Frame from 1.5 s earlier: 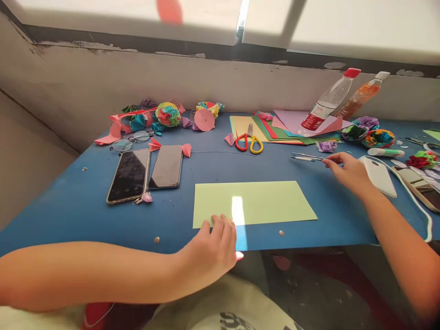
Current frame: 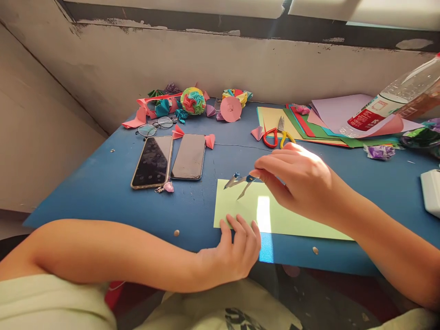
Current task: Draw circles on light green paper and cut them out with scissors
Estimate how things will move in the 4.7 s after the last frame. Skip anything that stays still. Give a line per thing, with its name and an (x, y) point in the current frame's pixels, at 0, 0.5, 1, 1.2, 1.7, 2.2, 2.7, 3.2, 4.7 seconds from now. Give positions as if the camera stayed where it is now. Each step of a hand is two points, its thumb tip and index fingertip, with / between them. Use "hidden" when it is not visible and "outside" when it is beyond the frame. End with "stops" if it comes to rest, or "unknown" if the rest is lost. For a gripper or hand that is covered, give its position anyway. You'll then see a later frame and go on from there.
blue and silver drawing compass: (245, 181) (245, 180) (245, 179) (245, 179) (245, 178) (245, 179) (245, 179) (245, 178) (256, 170)
left hand: (248, 240)/(254, 223) (248, 241)/(255, 225) (247, 240)/(254, 224) (248, 240)/(254, 224) (249, 240)/(253, 223) (249, 241)/(255, 224) (250, 240)/(255, 224) (247, 240)/(254, 224) (244, 249)/(253, 226)
right hand: (258, 172)/(267, 183) (258, 173)/(266, 183) (259, 173)/(267, 183) (257, 173)/(267, 183) (259, 172)/(266, 181) (259, 172)/(266, 181) (258, 172)/(265, 182) (257, 172)/(264, 181) (260, 174)/(267, 168)

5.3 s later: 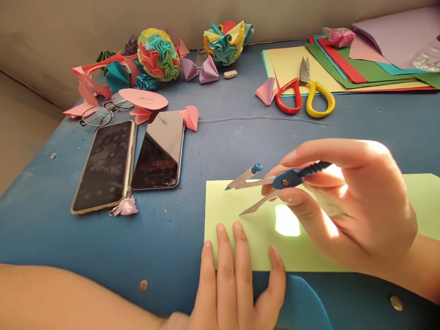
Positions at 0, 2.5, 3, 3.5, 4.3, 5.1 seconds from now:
blue and silver drawing compass: (276, 181) (266, 265) (245, 316) (216, 252) (221, 219) (224, 226)

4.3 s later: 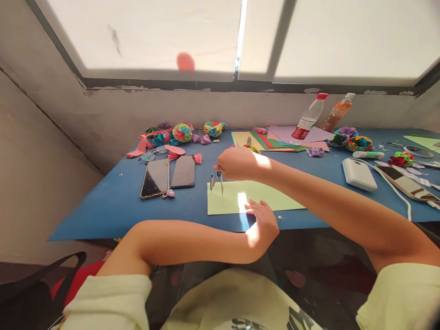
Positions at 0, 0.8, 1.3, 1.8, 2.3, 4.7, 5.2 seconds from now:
blue and silver drawing compass: (217, 180) (218, 181) (218, 181) (246, 155) (225, 157) (289, 160) (287, 162)
left hand: (262, 215)/(261, 202) (274, 234)/(260, 201) (281, 244)/(261, 201) (262, 203)/(251, 204) (233, 188)/(232, 189) unknown
right hand: (218, 168)/(227, 173) (219, 174)/(223, 177) (220, 172)/(233, 178) (257, 150)/(255, 165) (238, 158)/(235, 169) (305, 158)/(297, 170) (307, 160)/(300, 164)

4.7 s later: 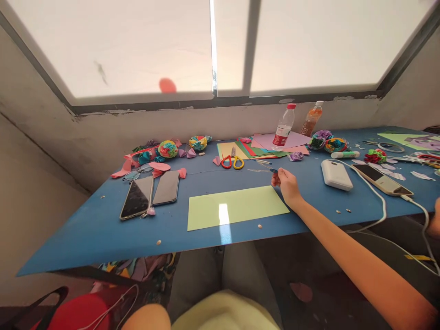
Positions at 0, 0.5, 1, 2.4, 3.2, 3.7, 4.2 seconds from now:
blue and silver drawing compass: (265, 168) (263, 170) (237, 182) (222, 191) (237, 196) (232, 191) (227, 187)
right hand: (278, 165)/(274, 177) (278, 167)/(275, 171) (246, 176)/(246, 178) (226, 181)/(227, 186) (236, 187)/(255, 194) unknown

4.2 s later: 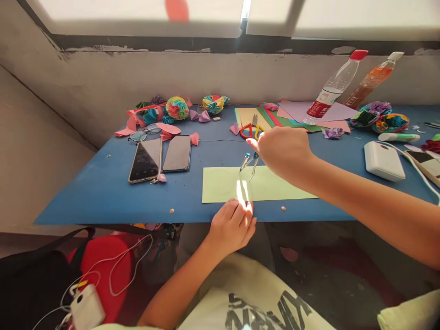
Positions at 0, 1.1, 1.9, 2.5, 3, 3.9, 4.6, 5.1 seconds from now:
blue and silver drawing compass: (250, 161) (297, 155) (290, 164) (295, 145) (282, 144) stops
small white eraser: (217, 119) (217, 119) (217, 119) (217, 119) (217, 119) hidden (232, 145) (241, 151)
left hand: (252, 219)/(253, 202) (254, 213)/(255, 200) (285, 217)/(279, 197) (276, 227)/(276, 210) (170, 153)/(167, 166) (225, 118)/(222, 116) (235, 142)/(235, 150) (242, 156)/(240, 166)
right hand: (243, 143)/(256, 154) (316, 144)/(316, 148) (300, 152)/(298, 158) (290, 130)/(297, 137) (283, 131)/(286, 132) (280, 127)/(278, 129) (238, 146)/(235, 143) (249, 147)/(243, 147)

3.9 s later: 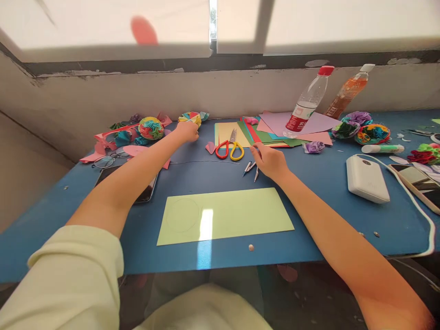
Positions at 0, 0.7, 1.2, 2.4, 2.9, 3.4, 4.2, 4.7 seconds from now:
light green paper strip: (224, 214) (224, 214) (224, 214) (218, 209) stops
small white eraser: hidden (196, 173) (204, 181) (221, 178) (219, 175) (220, 180) (215, 181) (210, 189)
left hand: (200, 138)/(199, 135) (189, 177)/(195, 182) (198, 191)/(201, 199) (203, 200)/(216, 186) (205, 203)/(215, 188) (205, 205)/(215, 184) (206, 209)/(215, 182) (205, 216)/(222, 180)
right hand: (252, 149)/(253, 148) (192, 182)/(194, 174) (202, 184)/(202, 180) (219, 178)/(219, 179) (218, 180)/(216, 177) (222, 181)/(223, 183) (214, 188)/(220, 193) (211, 191)/(212, 195)

